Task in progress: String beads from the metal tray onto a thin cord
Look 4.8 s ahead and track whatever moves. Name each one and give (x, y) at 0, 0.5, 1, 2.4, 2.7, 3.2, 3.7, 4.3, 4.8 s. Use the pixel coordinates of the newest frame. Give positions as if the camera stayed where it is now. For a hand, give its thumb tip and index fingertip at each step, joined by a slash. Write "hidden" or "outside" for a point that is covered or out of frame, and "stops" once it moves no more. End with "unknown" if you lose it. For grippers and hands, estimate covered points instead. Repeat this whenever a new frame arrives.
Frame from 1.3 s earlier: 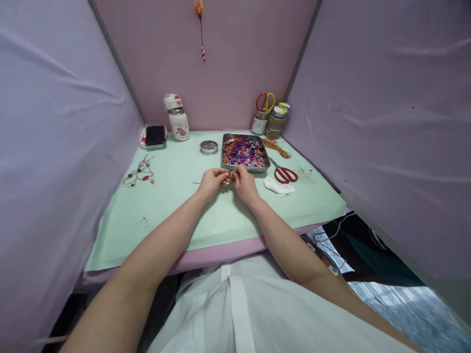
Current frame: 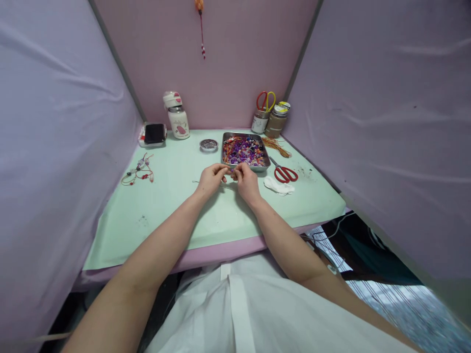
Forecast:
left hand: (229, 170)/(231, 169) (227, 172)/(230, 175) (225, 170)/(227, 173) (231, 168)/(230, 170) (228, 167)/(228, 168) (226, 166)/(226, 167) (233, 170)/(233, 172) (229, 174)/(230, 178) (238, 173)/(236, 176)
right hand: (237, 171)/(236, 173) (235, 173)/(233, 175) (241, 176)/(235, 176) (228, 173)/(228, 173) (227, 174)/(228, 171) (226, 176)/(228, 173) (232, 167)/(230, 167) (230, 171)/(228, 170) (243, 161)/(240, 162)

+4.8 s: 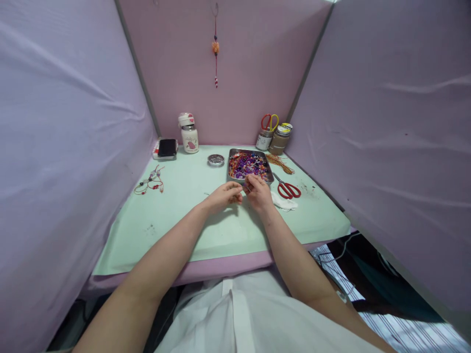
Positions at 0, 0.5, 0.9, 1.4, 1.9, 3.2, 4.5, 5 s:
thin cord with beads: (242, 191) (246, 189) (247, 187) (248, 194) (234, 186) (257, 182) (235, 195) (236, 192)
left hand: (244, 187)/(241, 190) (237, 185)/(236, 189) (221, 186)/(221, 188) (220, 202)/(222, 201) (235, 178)/(238, 185) (236, 188)/(234, 191) (235, 191)/(235, 191) (235, 193)/(235, 193)
right hand: (248, 176)/(245, 177) (264, 170)/(264, 172) (283, 169)/(283, 172) (268, 169)/(268, 171) (242, 172)/(242, 172) (305, 168)/(304, 170) (235, 191)/(237, 196) (238, 188)/(238, 190)

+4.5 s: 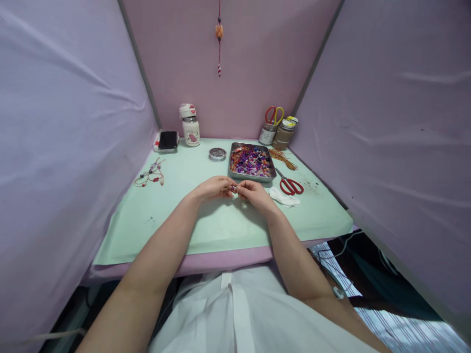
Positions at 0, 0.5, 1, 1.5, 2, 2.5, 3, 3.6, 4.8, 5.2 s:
thin cord with beads: (235, 189) (237, 187) (240, 187) (233, 185) (235, 184) (238, 185) stops
right hand: (236, 186)/(237, 191) (239, 183)/(239, 184) (240, 182)/(240, 182) (234, 185)/(236, 186) (239, 183)/(238, 185) (238, 182)/(239, 185) (239, 182)/(239, 186) (240, 181)/(243, 183) (247, 180)/(246, 179) (241, 182)/(241, 183)

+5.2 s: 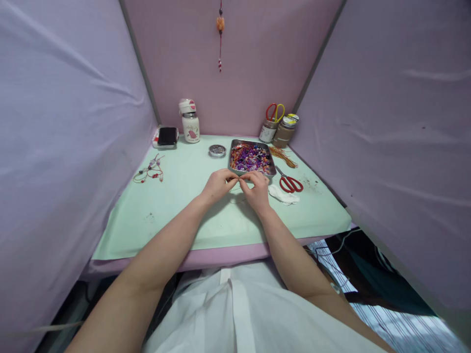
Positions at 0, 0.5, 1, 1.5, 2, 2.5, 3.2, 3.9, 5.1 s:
thin cord with beads: (239, 179) (239, 180) (236, 179) (233, 179) (231, 181) (226, 186) (232, 179) (236, 180) (247, 182)
left hand: (236, 179)/(240, 180) (237, 179)/(240, 180) (236, 175)/(237, 176) (237, 174)/(235, 176) (237, 174)/(233, 177) (233, 172)/(230, 175) (234, 171)/(234, 171) (236, 176)/(238, 175) (242, 189)/(244, 191)
right hand: (241, 178)/(241, 180) (242, 179)/(242, 181) (240, 182)/(239, 185) (240, 184)/(234, 178) (232, 187)/(231, 187) (220, 202)/(220, 204) (232, 181)/(235, 186) (236, 177)/(239, 182) (267, 166)/(268, 169)

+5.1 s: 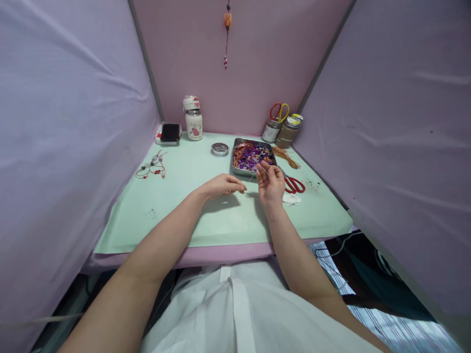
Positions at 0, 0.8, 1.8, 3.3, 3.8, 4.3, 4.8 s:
left hand: (245, 188)/(247, 190) (244, 179)/(246, 177) (242, 179)/(244, 175) (241, 179)/(242, 179) (239, 178)/(241, 178) (238, 173)/(238, 173) (243, 179)/(242, 180)
right hand: (271, 165)/(271, 169) (254, 171)/(253, 170) (243, 177)/(244, 180) (244, 177)/(244, 180) (246, 176)/(246, 180) (256, 173)/(256, 178) (255, 173)/(255, 176)

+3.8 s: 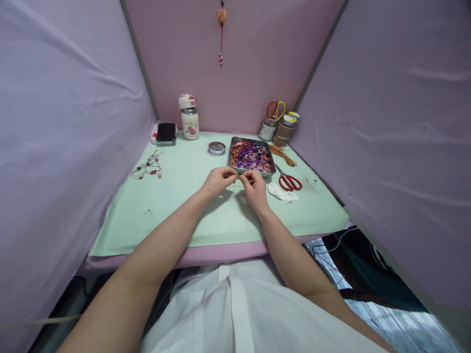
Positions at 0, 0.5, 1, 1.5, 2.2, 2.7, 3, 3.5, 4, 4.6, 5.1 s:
left hand: (236, 177)/(238, 177) (235, 171)/(235, 172) (239, 178)/(239, 179) (235, 170)/(234, 176) (229, 171)/(226, 174) (236, 178)/(237, 180) stops
right hand: (243, 175)/(243, 179) (253, 171)/(253, 177) (252, 172)/(251, 175) (233, 180)/(235, 186) (237, 181)/(235, 183) (242, 176)/(240, 178) stops

